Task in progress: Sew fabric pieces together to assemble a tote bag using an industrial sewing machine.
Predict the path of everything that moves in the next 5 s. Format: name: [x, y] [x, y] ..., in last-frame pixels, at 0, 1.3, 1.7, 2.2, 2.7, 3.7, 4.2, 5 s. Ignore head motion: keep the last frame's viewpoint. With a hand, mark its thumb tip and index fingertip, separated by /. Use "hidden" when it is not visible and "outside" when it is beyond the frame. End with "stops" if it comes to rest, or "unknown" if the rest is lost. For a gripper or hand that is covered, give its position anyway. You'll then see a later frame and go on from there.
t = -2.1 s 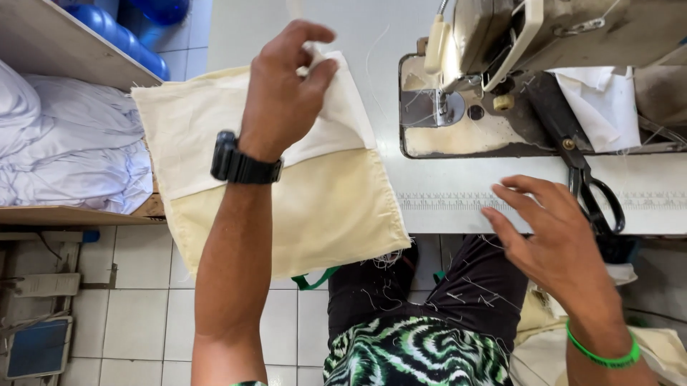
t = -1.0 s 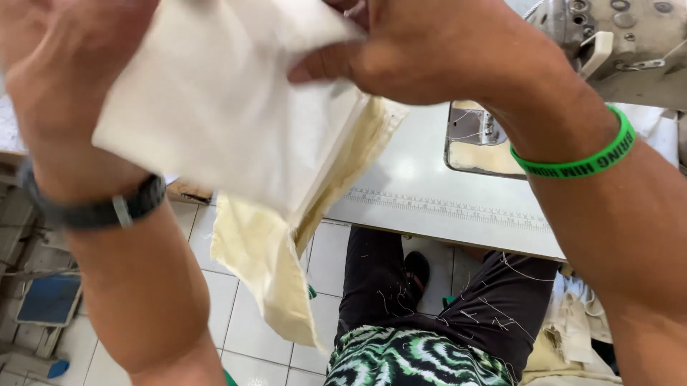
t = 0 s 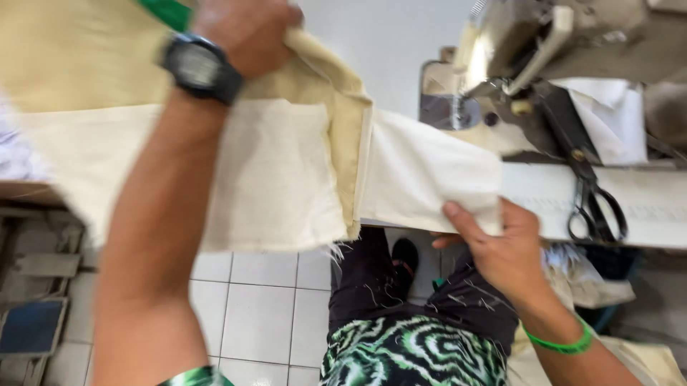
cream and white tote bag with green handles: [199, 113] [282, 136] [271, 137] [272, 142] [304, 164] [304, 162] [303, 162] [308, 165]
left hand: [278, 42]/[286, 39] [346, 222]/[340, 211] [328, 219]/[329, 210] [344, 221]/[340, 218] [379, 188]/[382, 168] [391, 148]/[409, 150] [388, 145]/[415, 143] [390, 154]/[393, 155]
right hand: [446, 209]/[444, 205] [335, 167]/[328, 158] [308, 165]/[310, 162] [396, 167]/[389, 157] [456, 192]/[452, 171] [460, 200]/[460, 170] [461, 200]/[460, 172] [466, 199]/[438, 168]

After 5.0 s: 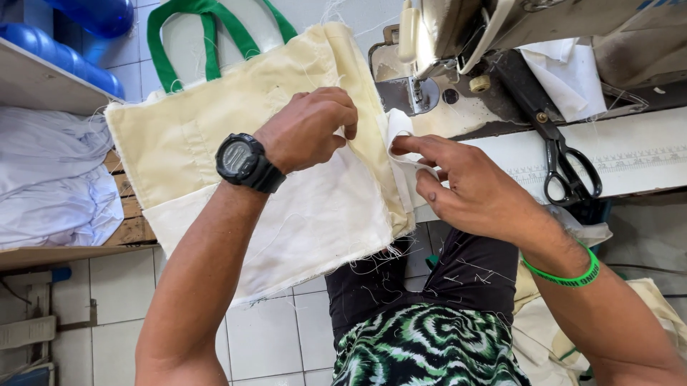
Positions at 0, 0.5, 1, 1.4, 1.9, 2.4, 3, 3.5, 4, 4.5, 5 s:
cream and white tote bag with green handles: [260, 169] [258, 167] [270, 168] [295, 165] [304, 158] [301, 160] [293, 165] stops
left hand: [344, 141]/[348, 141] [341, 139]/[347, 142] [346, 142]/[355, 147] [362, 147]/[369, 146] [367, 140]/[371, 137] [358, 137]/[363, 133] [374, 144]/[425, 105] [360, 119]/[394, 100] [359, 123]/[377, 103] [414, 83]/[423, 71] [384, 106]/[396, 98]
right hand: [424, 173]/[391, 147] [425, 177]/[390, 148] [424, 173]/[380, 121] [424, 179]/[371, 152] [419, 195]/[398, 166] [439, 193]/[445, 178] [448, 189]/[445, 175] [431, 217]/[419, 212] [416, 219]/[410, 215] [476, 191]/[496, 180] [457, 203]/[463, 185]

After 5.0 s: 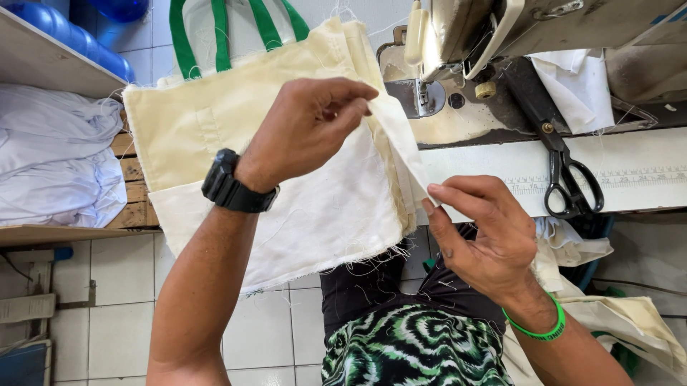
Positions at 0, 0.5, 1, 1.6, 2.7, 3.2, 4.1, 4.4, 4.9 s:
cream and white tote bag with green handles: [266, 159] [261, 159] [264, 164] [266, 168] [232, 169] [231, 163] [255, 157] [257, 160] [260, 158]
left hand: [365, 102]/[378, 96] [363, 134]/[370, 113] [371, 146]/[352, 101] [390, 233]/[380, 188] [310, 212]/[308, 179] [353, 219]/[347, 184] [383, 238]/[379, 202] [383, 242]/[377, 203] [401, 267]/[378, 205]
right hand: [431, 203]/[437, 186] [413, 192]/[400, 183] [427, 186]/[418, 169] [411, 198]/[398, 187] [336, 186]/[349, 151] [334, 184]/[342, 173] [400, 144]/[397, 122] [412, 137]/[413, 112] [383, 193]/[384, 176]

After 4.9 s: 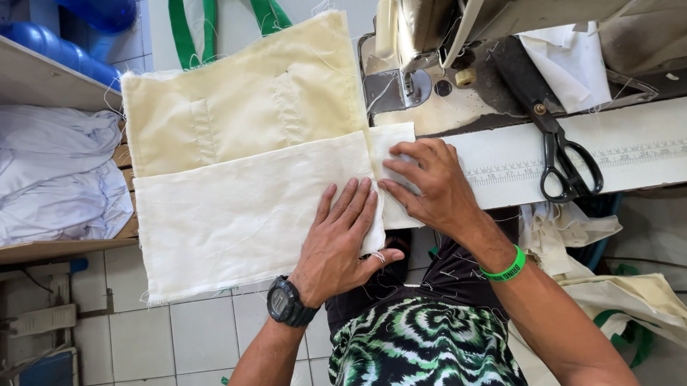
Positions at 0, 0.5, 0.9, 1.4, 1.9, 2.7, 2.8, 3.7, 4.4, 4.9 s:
cream and white tote bag with green handles: [255, 155] [261, 151] [271, 158] [281, 150] [275, 172] [277, 169] [275, 172] [291, 156] [298, 155] [298, 146]
left hand: [405, 254]/[378, 194] [355, 169]/[370, 148] [357, 142]/[358, 128] [390, 125]/[392, 111] [370, 134]/[382, 143] [381, 132]/[394, 131] [382, 147]/[405, 138] [374, 144]/[378, 124] [381, 135]/[383, 124] [368, 115]/[371, 109]
right hand: [382, 181]/[382, 163] [378, 190]/[380, 178] [381, 191]/[381, 176] [396, 178]/[412, 179] [392, 195]/[387, 185] [385, 201]/[381, 190] [388, 200]/[383, 190] [391, 192]/[387, 183] [399, 185]/[395, 177] [409, 209]/[419, 205]

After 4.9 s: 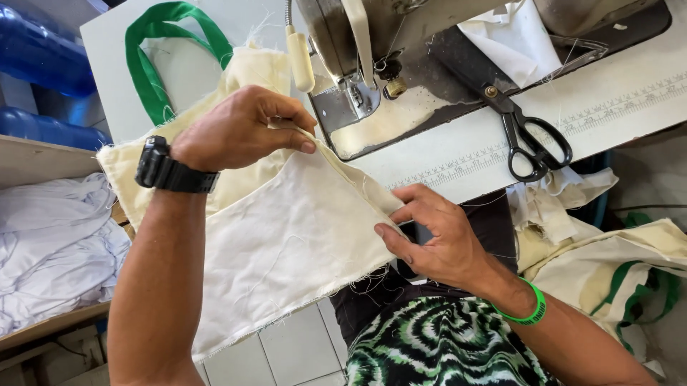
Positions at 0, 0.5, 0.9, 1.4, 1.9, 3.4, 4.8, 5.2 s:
cream and white tote bag with green handles: [252, 196] [263, 196] [273, 187] [271, 204] [261, 216] [252, 158] [239, 167] [246, 162]
left hand: [315, 149]/[317, 141] [305, 148]/[312, 143] [296, 140]/[301, 135] [295, 144]/[292, 137] [294, 132]/[293, 127] [354, 117]/[356, 110] [339, 117]/[336, 122] [344, 136]/[341, 127]
right hand: [381, 230]/[391, 224] [383, 229]/[396, 227] [386, 235]/[410, 238] [400, 227]/[425, 226] [399, 204]/[418, 191] [366, 161]/[365, 151] [355, 169]/[344, 148] [355, 168]/[346, 147]

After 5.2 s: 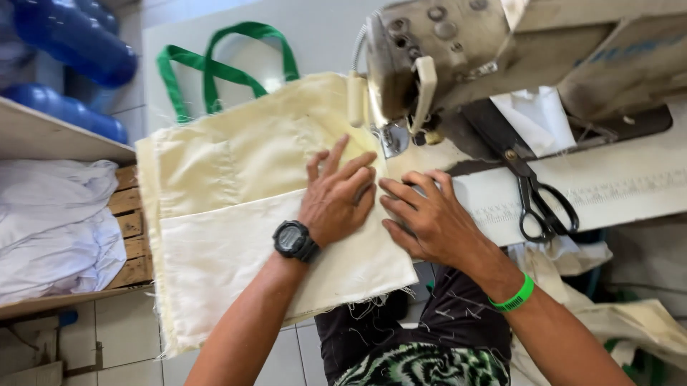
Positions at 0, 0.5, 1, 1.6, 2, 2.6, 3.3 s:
cream and white tote bag with green handles: [277, 196] [285, 187] [283, 175] [283, 163] [279, 162] stops
left hand: [375, 186]/[373, 178] [383, 187]/[377, 168] [388, 180]/[384, 160] [384, 166]/[379, 152] [383, 166]/[377, 151] stops
right hand: [382, 221]/[377, 199] [388, 213]/[383, 190] [390, 204]/[388, 181] [387, 191]/[388, 171] [387, 190]/[386, 170] stops

